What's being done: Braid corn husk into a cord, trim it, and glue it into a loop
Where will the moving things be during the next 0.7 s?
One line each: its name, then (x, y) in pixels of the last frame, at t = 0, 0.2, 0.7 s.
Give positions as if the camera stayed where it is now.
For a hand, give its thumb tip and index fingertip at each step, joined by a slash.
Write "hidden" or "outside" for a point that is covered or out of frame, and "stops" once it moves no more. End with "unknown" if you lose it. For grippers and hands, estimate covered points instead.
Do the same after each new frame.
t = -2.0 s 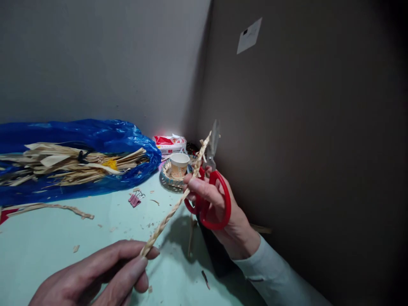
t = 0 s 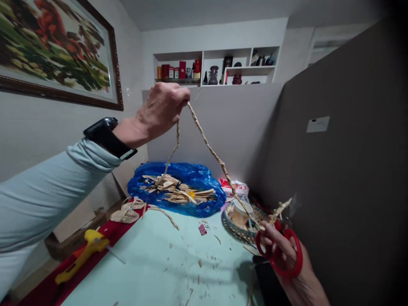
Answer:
braided corn husk cord: (208, 144) (204, 149) (156, 244)
red-handled scissors: (282, 240) (279, 237) (238, 232)
left hand: (192, 106)/(188, 103) (197, 113)/(192, 109) (154, 204)/(160, 208)
right hand: (266, 223)/(270, 224) (263, 222)/(268, 225) (219, 229)/(230, 223)

